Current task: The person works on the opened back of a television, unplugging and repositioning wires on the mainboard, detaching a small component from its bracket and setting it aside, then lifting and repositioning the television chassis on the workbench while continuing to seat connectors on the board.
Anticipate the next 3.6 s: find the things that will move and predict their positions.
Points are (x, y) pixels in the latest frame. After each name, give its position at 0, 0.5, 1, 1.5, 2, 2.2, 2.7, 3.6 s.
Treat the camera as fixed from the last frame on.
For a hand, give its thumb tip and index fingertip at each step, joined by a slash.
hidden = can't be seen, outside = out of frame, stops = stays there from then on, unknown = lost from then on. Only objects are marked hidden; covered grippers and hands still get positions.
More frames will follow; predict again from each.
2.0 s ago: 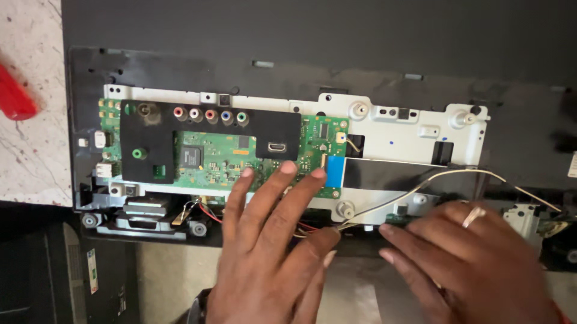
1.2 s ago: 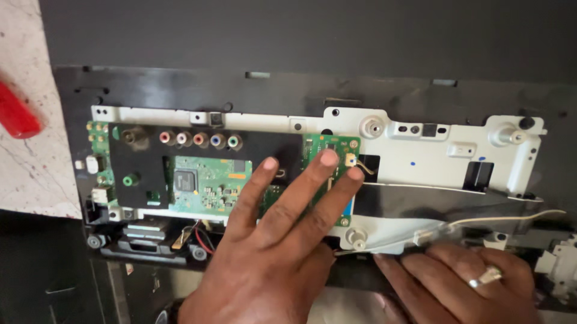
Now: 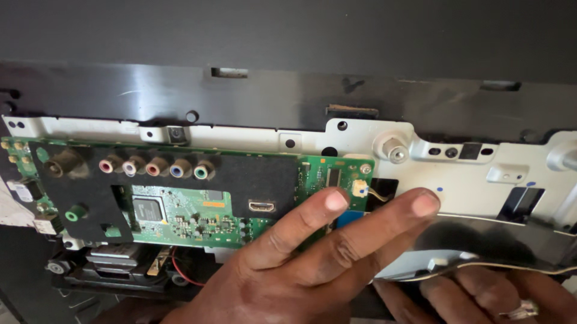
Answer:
left hand: (354, 268)/(368, 244) (358, 276)/(376, 246) (360, 257)/(396, 210) (311, 293)/(333, 266) (314, 310)/(309, 307) (323, 286)/(311, 295) (320, 269)/(315, 271) (336, 297)/(307, 256)
right hand: (446, 295)/(415, 273) (446, 285)/(432, 255) (408, 293)/(403, 279) (394, 315)/(389, 277) (385, 296)/(371, 269) (389, 286)/(379, 264) (395, 292)/(371, 263) (371, 295)/(362, 263)

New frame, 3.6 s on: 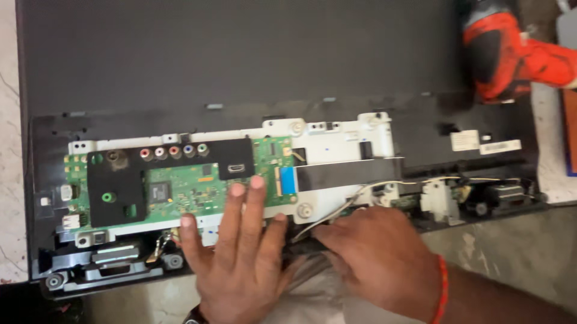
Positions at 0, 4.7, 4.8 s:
black Sony television: (284, 95) (300, 69) (301, 65)
left hand: (304, 242)/(276, 214) (158, 257)/(60, 244) (152, 255)/(69, 244)

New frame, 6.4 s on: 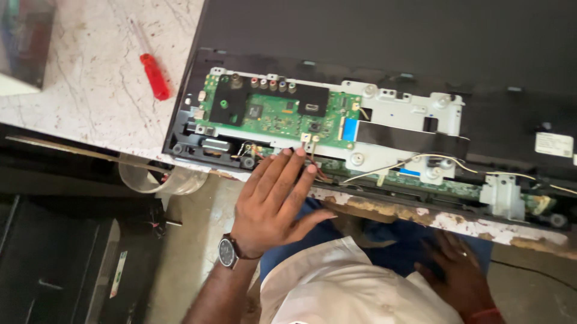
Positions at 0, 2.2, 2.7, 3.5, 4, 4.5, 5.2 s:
black power adapter cable: (536, 273) outside outside outside stops
right hand: (415, 263)/(422, 236) outside outside/(558, 321) outside unknown

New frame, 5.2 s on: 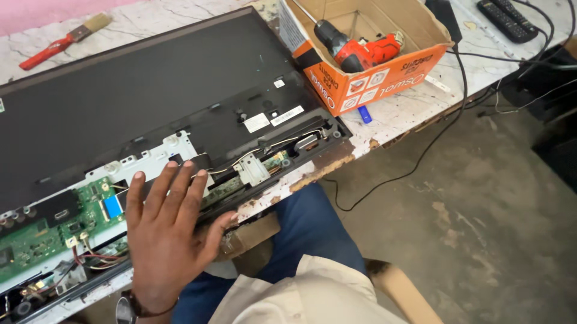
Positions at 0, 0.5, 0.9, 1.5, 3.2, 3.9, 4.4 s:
black Sony television: (140, 144) (140, 144) (140, 144) (140, 144) (129, 155) (150, 143) (163, 128)
black power adapter cable: (424, 157) (424, 157) (225, 204) (141, 172) (230, 201) stops
left hand: (230, 211)/(202, 173) (160, 261)/(88, 257) (87, 314)/outside (81, 298)/outside (39, 317)/outside (45, 310)/outside (122, 264)/outside
right hand: (356, 265)/(356, 260) (364, 262)/(360, 258) (186, 235)/(163, 226) (89, 198)/(66, 193) (347, 156)/(343, 125) (347, 150)/(348, 113) (321, 184)/(314, 181)

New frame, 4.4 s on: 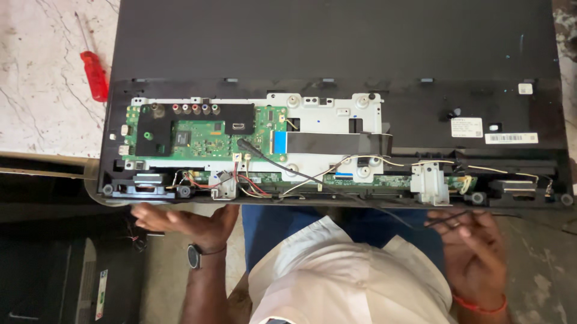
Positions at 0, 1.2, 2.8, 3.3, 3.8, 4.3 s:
black Sony television: (334, 76) (329, 114) (306, 109) (296, 158) (274, 192) (286, 131)
left hand: (243, 194)/(163, 210) (232, 171)/(165, 170) unknown
right hand: (466, 234)/(458, 225) (545, 196)/(502, 195) (447, 194)/(432, 183) (362, 240)/(372, 242) unknown

